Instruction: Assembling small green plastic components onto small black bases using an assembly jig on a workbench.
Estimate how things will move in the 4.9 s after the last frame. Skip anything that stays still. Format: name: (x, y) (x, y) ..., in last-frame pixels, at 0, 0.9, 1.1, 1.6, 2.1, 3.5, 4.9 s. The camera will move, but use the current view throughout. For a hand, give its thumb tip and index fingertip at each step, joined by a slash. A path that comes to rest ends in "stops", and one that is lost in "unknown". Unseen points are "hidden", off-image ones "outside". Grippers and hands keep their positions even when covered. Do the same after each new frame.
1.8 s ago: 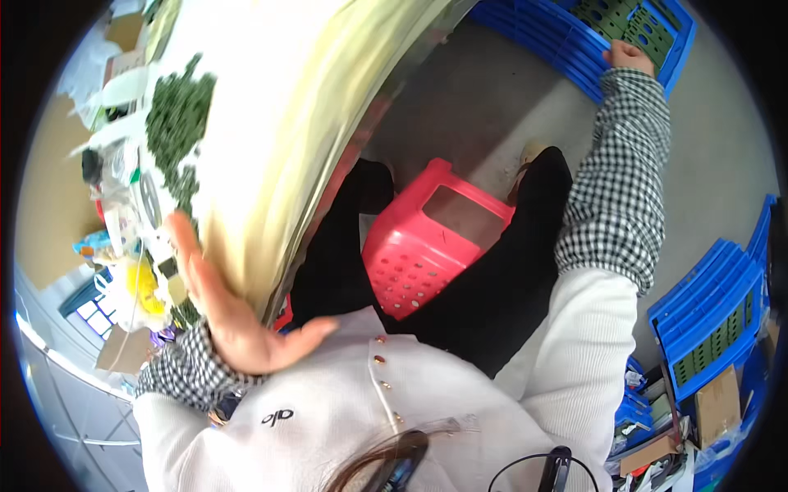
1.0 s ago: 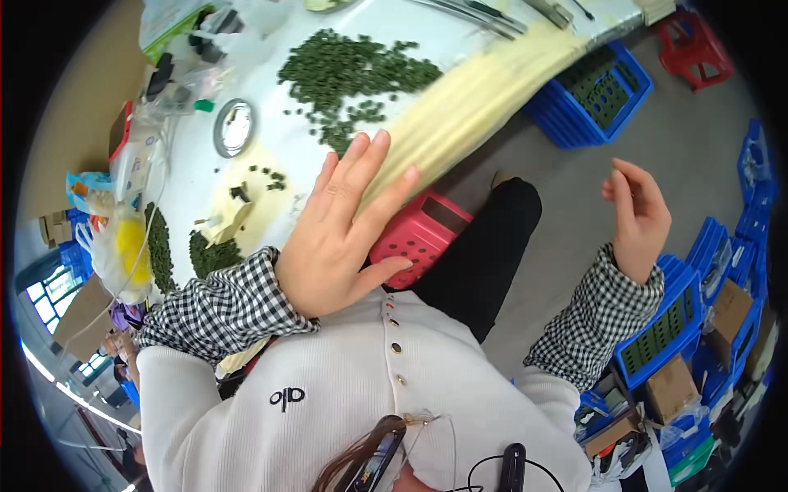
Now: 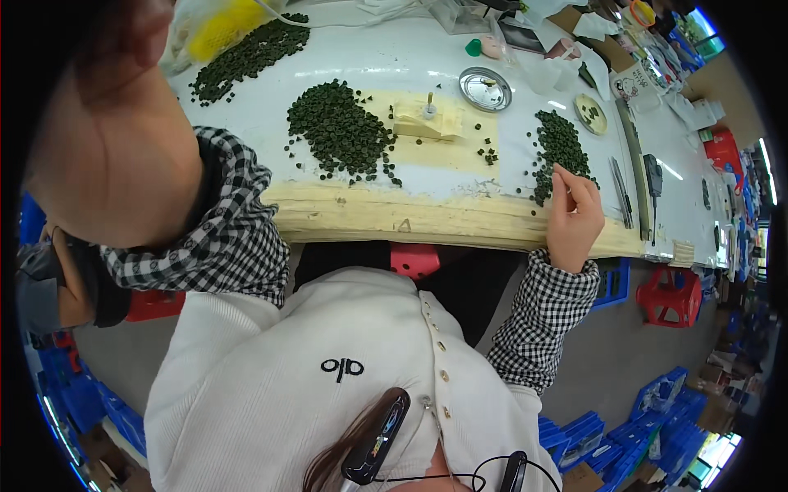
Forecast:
right hand: (557, 177)/(560, 171) (535, 180)/(542, 176) (530, 175)/(535, 174) (543, 175)/(547, 177) (542, 171)/(548, 171) (558, 168)/(568, 169) (545, 166)/(553, 166)

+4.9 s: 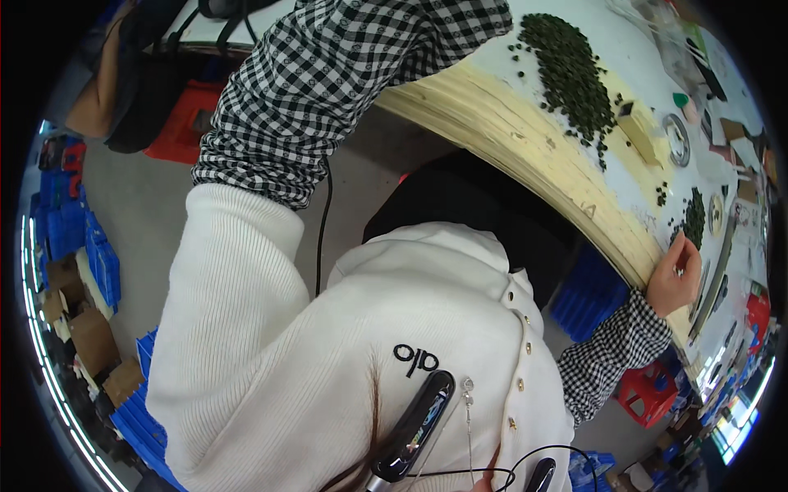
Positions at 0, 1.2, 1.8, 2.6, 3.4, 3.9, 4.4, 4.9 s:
left hand: outside (707, 66)/(702, 62) (592, 166)/(622, 154) (578, 130)/(594, 123) (589, 133)/(603, 107) (559, 131)/(556, 75) (567, 115)/(562, 83) (575, 122)/(593, 103)
right hand: (679, 232)/(682, 236) (672, 231)/(676, 234) (628, 180)/(638, 158) (627, 173)/(634, 142) (629, 183)/(642, 173) (622, 179)/(634, 170) unknown

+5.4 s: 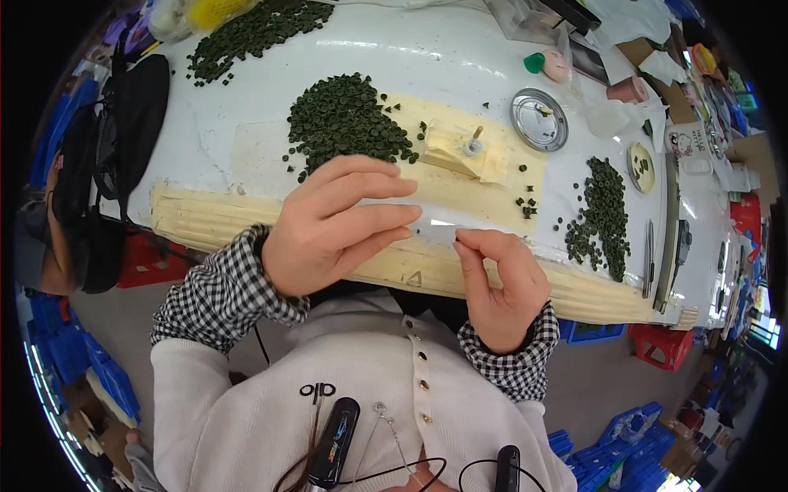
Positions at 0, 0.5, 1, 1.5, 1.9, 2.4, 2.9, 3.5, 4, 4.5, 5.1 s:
small green plastic cone: hidden hidden hidden (409, 224) (408, 218) (406, 224) (426, 236) (432, 237) stops
small dark green plastic piece: hidden hidden hidden hidden hidden (526, 191) (467, 223) stops
left hand: (391, 226)/(413, 204) (416, 242)/(431, 240) (403, 237)/(419, 232) (396, 227)/(413, 213) (397, 221)/(412, 205) (393, 229)/(409, 212) (414, 244)/(430, 229) (419, 242)/(437, 229) (421, 239)/(436, 231) unknown
right hand: (459, 248)/(466, 236) (481, 253)/(505, 217) (520, 198)/(530, 165) (574, 222)/(580, 217) (549, 209)/(558, 205) (525, 200)/(534, 192) (469, 232)/(478, 221) (463, 231)/(467, 218) stops

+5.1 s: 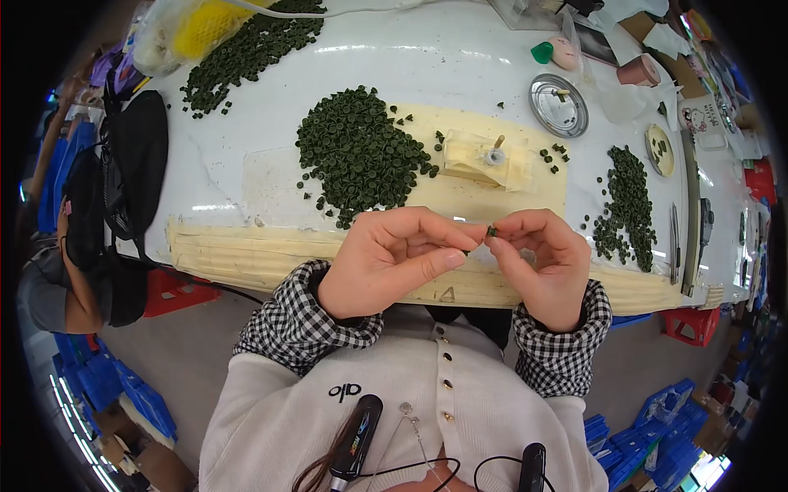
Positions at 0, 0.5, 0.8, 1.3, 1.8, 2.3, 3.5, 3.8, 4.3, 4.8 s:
small green plastic cone: (465, 252) (468, 255) (468, 256) (469, 259) (465, 256) (466, 255) (447, 235) (450, 225) (462, 228) (462, 229)
small dark green plastic piece: (491, 231) (491, 237) (489, 240) (491, 240) (492, 235) (491, 235) (582, 225) hidden hidden hidden
left hand: (451, 257)/(466, 246) (453, 260)/(469, 248) (454, 262)/(470, 248) (455, 262)/(469, 252) (452, 261)/(468, 249) (452, 260)/(468, 248) (437, 238)/(448, 221) (437, 229)/(444, 216) (443, 238)/(454, 219) (444, 237)/(456, 217)
right hand: (494, 243)/(498, 227) (489, 246)/(499, 230) (486, 250)/(496, 233) (487, 248)/(504, 235) (491, 243)/(500, 229) (491, 243)/(500, 229) (591, 235)/(598, 229) (572, 235)/(577, 230) (488, 242)/(483, 222) (487, 241)/(479, 220)

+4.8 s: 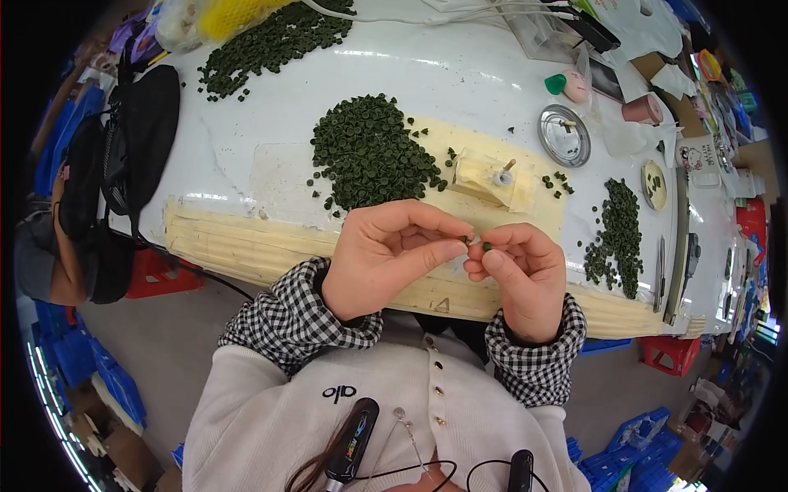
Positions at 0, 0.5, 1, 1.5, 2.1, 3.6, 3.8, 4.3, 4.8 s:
small dark round base: (488, 247) (491, 245) (483, 246) (474, 249) (468, 236) hidden hidden hidden hidden
right hand: (488, 257)/(482, 236) (487, 258)/(488, 234) (477, 259)/(482, 236) (474, 258)/(476, 235) (473, 261)/(473, 232) (474, 262)/(468, 233) (468, 265)/(467, 233) (470, 262)/(470, 231) (474, 260)/(476, 230)

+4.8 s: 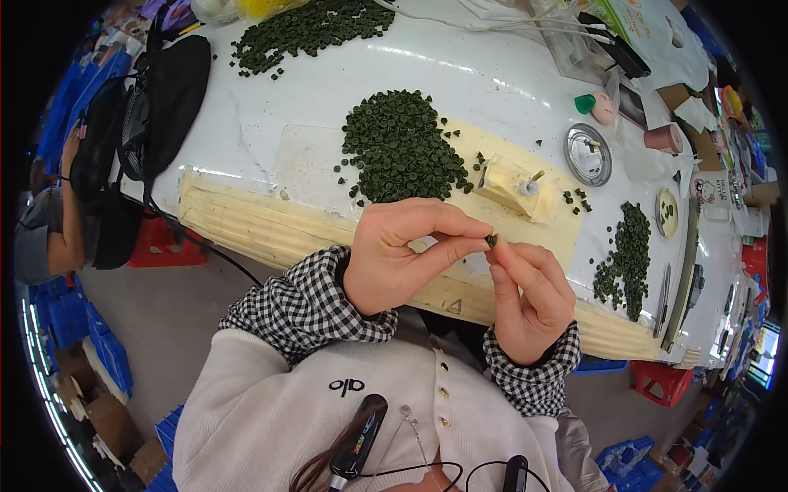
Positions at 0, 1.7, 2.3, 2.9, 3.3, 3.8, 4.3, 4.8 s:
thin applicator stick: (537, 177) (524, 233) (538, 182) (529, 183) stops
right hand: (492, 264)/(499, 235) (528, 230)/(526, 220) (546, 192)/(554, 178) (491, 275)/(494, 237) (487, 274)/(490, 238) (495, 270)/(490, 238) unknown

